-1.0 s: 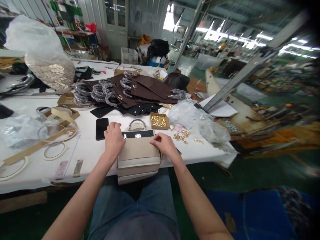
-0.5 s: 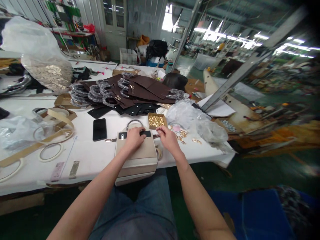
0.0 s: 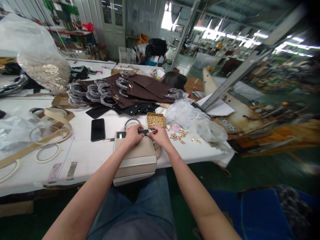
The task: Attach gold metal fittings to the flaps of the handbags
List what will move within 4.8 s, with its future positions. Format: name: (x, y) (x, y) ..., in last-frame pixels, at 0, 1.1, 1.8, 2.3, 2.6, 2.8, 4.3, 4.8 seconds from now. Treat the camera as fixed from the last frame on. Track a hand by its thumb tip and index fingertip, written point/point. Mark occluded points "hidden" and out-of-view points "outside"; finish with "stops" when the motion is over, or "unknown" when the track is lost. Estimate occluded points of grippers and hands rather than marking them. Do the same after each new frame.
right hand: (149, 134)/(149, 129) (148, 134)/(148, 129) (148, 135)/(145, 129) (147, 136)/(145, 129) (147, 134)/(147, 127) (147, 134)/(147, 129) (144, 137)/(144, 136) (142, 141)/(141, 137)

